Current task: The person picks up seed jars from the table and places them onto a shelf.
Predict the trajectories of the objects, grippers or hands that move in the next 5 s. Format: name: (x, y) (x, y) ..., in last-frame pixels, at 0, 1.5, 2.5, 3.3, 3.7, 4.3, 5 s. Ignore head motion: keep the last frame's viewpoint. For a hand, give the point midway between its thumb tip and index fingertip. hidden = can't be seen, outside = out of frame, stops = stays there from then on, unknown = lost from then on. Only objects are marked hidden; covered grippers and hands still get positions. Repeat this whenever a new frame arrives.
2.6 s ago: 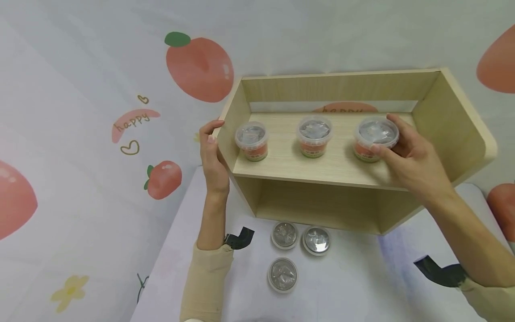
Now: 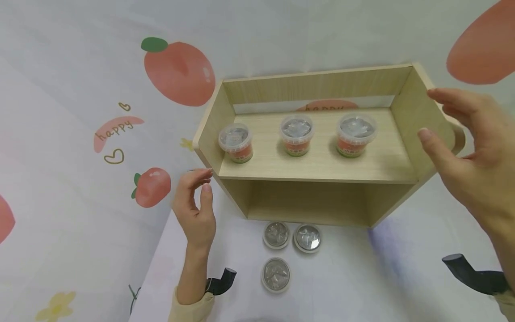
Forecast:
left hand: (204, 177) (256, 242) (274, 274) (277, 278) (280, 279) (282, 279) (287, 276)
right hand: (432, 108) (443, 110) (443, 115) stops

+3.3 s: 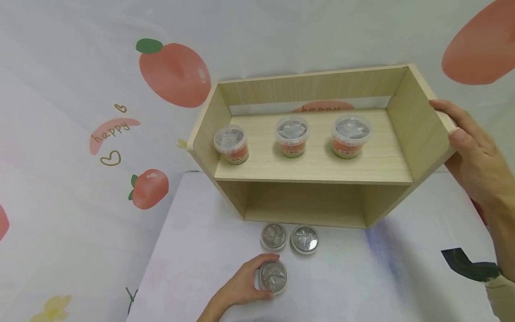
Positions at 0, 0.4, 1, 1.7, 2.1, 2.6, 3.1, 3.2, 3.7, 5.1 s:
clear plastic seed jar with silver top: (273, 277) (273, 278) (274, 278) (279, 274) (279, 266) (279, 243) (275, 223) (275, 221) (271, 207) (268, 196)
left hand: (274, 280) (277, 281) (279, 281) (284, 278) (284, 268) (283, 245) (279, 224) (278, 221) (275, 204) (270, 192)

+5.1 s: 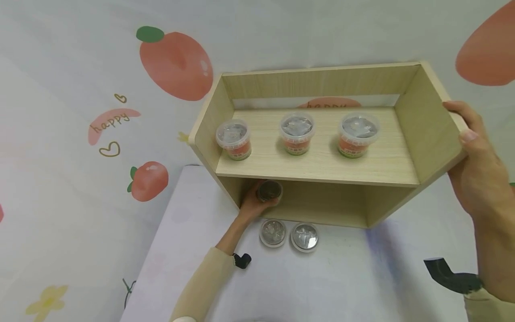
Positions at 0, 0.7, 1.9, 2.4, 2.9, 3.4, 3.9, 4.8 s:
left hand: (271, 189) (273, 191) (268, 191) (265, 194) (269, 209) (271, 221) (273, 228) (276, 234)

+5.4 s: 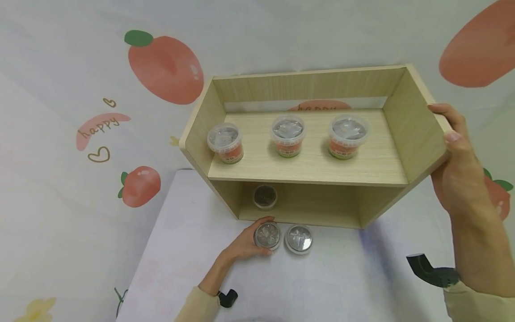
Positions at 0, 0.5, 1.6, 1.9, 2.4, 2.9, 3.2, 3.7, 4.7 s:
clear plastic seed jar with silver top: (267, 236) (268, 236) (267, 227) (271, 221) (284, 207) (292, 199) (296, 197) (304, 194) (305, 197)
left hand: (271, 237) (271, 237) (271, 228) (274, 221) (288, 206) (296, 199) (298, 195) (304, 192) (308, 196)

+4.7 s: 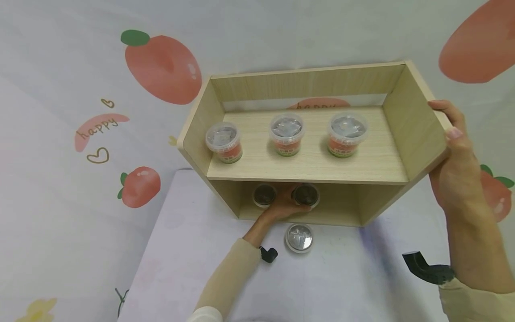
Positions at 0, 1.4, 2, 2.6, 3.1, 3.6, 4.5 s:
left hand: (308, 195) (303, 189) (300, 196) (299, 214) (297, 223) (299, 232) (303, 239)

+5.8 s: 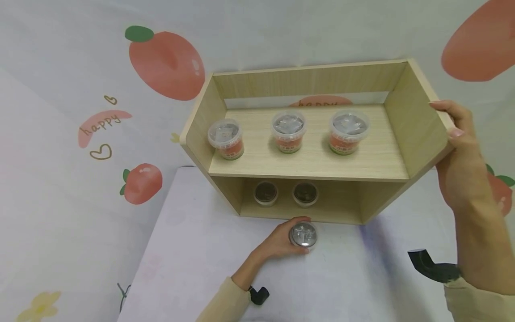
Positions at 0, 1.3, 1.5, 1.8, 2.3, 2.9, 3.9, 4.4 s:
clear plastic seed jar with silver top: (303, 235) (327, 215) (332, 214) (338, 212) (342, 204) (339, 198) stops
left hand: (309, 236) (332, 215) (336, 214) (343, 210) (346, 201) (343, 197) (343, 194) (344, 193)

